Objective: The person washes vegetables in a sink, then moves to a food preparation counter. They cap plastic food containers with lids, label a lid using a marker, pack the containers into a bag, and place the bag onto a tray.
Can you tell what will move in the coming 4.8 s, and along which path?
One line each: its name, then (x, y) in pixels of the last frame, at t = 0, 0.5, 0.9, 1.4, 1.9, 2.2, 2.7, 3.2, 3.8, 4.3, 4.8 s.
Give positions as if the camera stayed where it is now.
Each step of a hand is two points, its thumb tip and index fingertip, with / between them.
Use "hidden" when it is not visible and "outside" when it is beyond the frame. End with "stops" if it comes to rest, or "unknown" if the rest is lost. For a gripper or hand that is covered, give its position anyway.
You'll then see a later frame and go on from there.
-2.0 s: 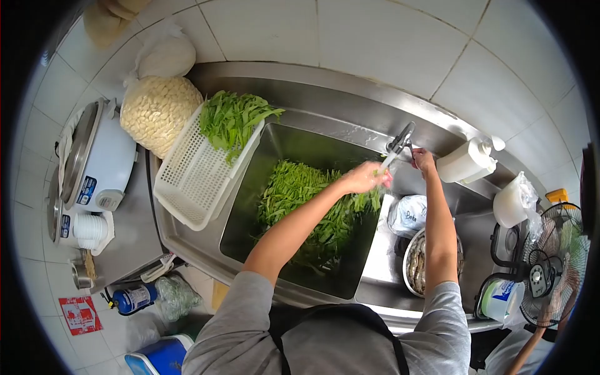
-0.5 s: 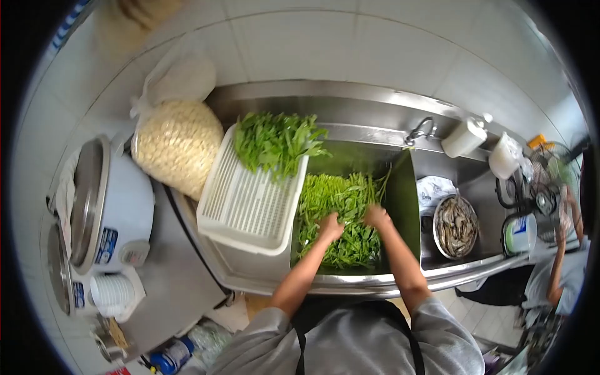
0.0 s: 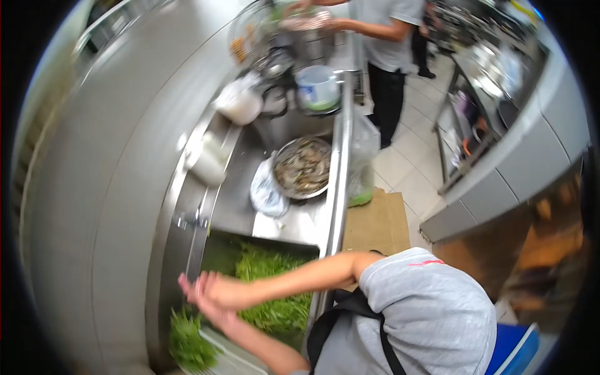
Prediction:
white hand towel: hidden hidden hidden hidden (454, 77) (454, 77) (451, 73) (447, 74) (442, 83) (448, 92) (448, 92)
left hand: (198, 287)/(194, 274) (390, 161)/(388, 163) (454, 111)/(451, 117) (438, 89)/(435, 90) (422, 65)/(419, 66) (427, 57)/(426, 58) (459, 66)/(458, 69) (452, 57)/(449, 58) (450, 53)/(451, 58) (479, 60)/(485, 63) (472, 54)/(479, 55)
right hand: (214, 297)/(210, 289) (391, 152)/(387, 151) (442, 121)/(437, 126) (439, 77)/(442, 79) (439, 46)/(443, 52) (446, 74)/(444, 81) (461, 62)/(457, 64) (453, 61)/(452, 65) (445, 65)/(446, 70) (478, 53)/(488, 59) (477, 55)/(484, 59)

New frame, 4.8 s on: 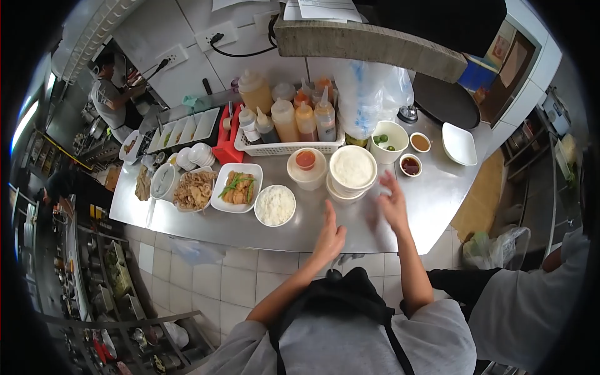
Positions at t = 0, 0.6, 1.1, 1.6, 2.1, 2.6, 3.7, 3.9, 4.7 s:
tan wiping cloth: (143, 184) (143, 184) (143, 184) (143, 184) (143, 184) (143, 184) (139, 181) (144, 181) (141, 205)
left hand: (340, 225)/(325, 199) (359, 195)/(325, 154) (362, 196)/(334, 156) (350, 212)/(319, 188) (316, 244)/(301, 218) (211, 255)/(211, 245) (133, 182)/(133, 176) (138, 184)/(136, 177) (126, 225)/(123, 216)
right hand: (375, 195)/(387, 168) (403, 149)/(359, 139) (387, 160)/(354, 164) (397, 184)/(374, 170) (380, 197)/(374, 190) (280, 220)/(292, 212) (209, 231)/(214, 220) (179, 224)/(184, 214) (129, 212)/(130, 200)

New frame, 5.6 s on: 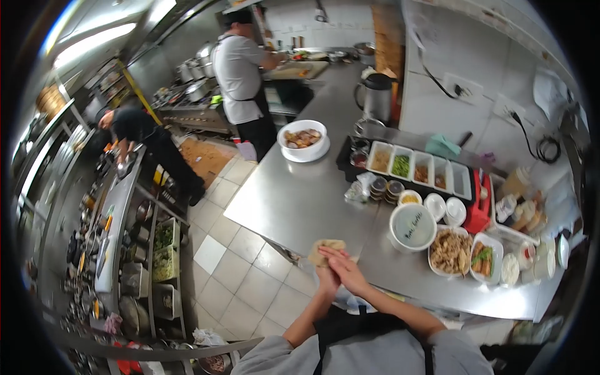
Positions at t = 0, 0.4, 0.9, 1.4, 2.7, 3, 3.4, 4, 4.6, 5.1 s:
tan wiping cloth: (327, 252) (343, 232) stops
left hand: (322, 251)/(333, 246) (335, 228)/(330, 218) (317, 230)/(314, 220) (464, 74)/(472, 56) unknown
right hand: (335, 258)/(324, 251) (389, 253)/(386, 238) unknown

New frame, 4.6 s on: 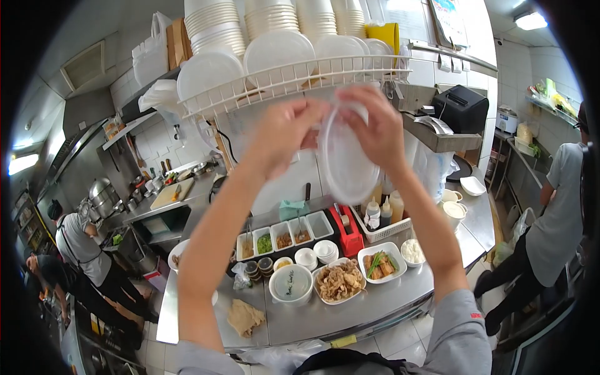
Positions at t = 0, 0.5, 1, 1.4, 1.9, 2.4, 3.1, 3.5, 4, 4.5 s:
clear round plastic lid: (349, 152) (341, 337) (340, 336) (339, 336) (338, 338) (339, 339) (341, 339) (348, 335) (355, 338) (353, 331)
left hand: (325, 111)/(335, 116) (329, 315)/(333, 312) (328, 308)/(332, 311) (328, 307)/(331, 312) (326, 312)/(327, 314) (327, 312)/(328, 315) (329, 314)/(332, 315) (337, 322)/(345, 322) (341, 328)/(350, 325) (345, 320)/(349, 311)
right hand: (345, 119)/(342, 100) (342, 314)/(338, 307) (339, 315)/(338, 307) (336, 316)/(336, 309) (335, 319)/(334, 312) (335, 320)/(334, 313) (338, 318)/(338, 312) (351, 312)/(350, 308) (361, 312)/(357, 316) (359, 310)/(354, 316)

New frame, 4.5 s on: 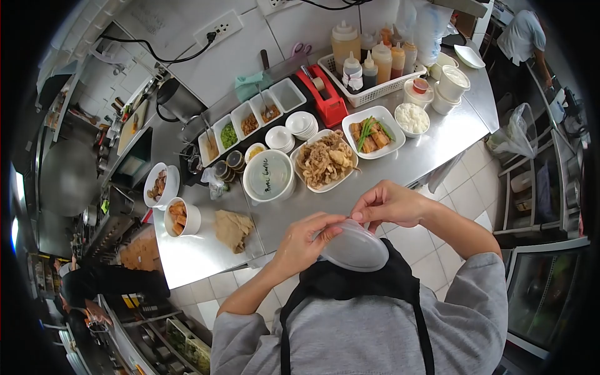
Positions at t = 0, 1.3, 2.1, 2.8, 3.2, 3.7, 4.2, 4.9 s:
clear round plastic lid: (353, 247) (350, 247) (349, 247) (350, 246) (350, 244) (353, 248) (350, 237) (257, 246)

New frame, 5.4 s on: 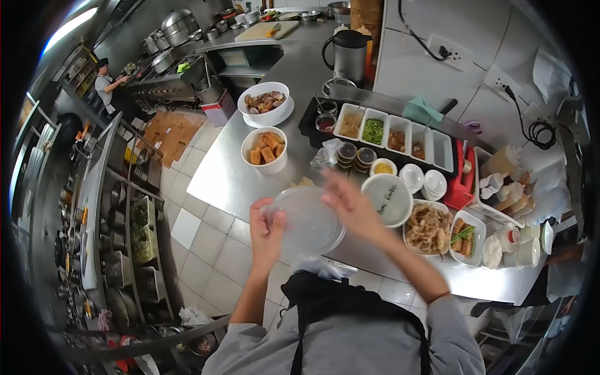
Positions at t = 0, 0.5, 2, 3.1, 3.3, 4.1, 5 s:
tan wiping cloth: (305, 183) (305, 183) (305, 183) (305, 183) (305, 183) (305, 183) (287, 187)
clear round plastic lid: (306, 222) (263, 145) (266, 146) (266, 146) (266, 146) (267, 156) (264, 166)
left hand: (284, 212)/(274, 201) (244, 130)/(245, 135) (366, 148)/(375, 143) (465, 206)/(468, 207) (480, 189)/(478, 183) (248, 129)/(250, 128) (254, 139)/(258, 145)
right hand: (337, 193)/(339, 172) (274, 126)/(274, 122) (469, 177)/(471, 180) (467, 274)/(459, 281) (466, 270)/(459, 278) (278, 167)/(281, 176) (288, 179)/(291, 173)

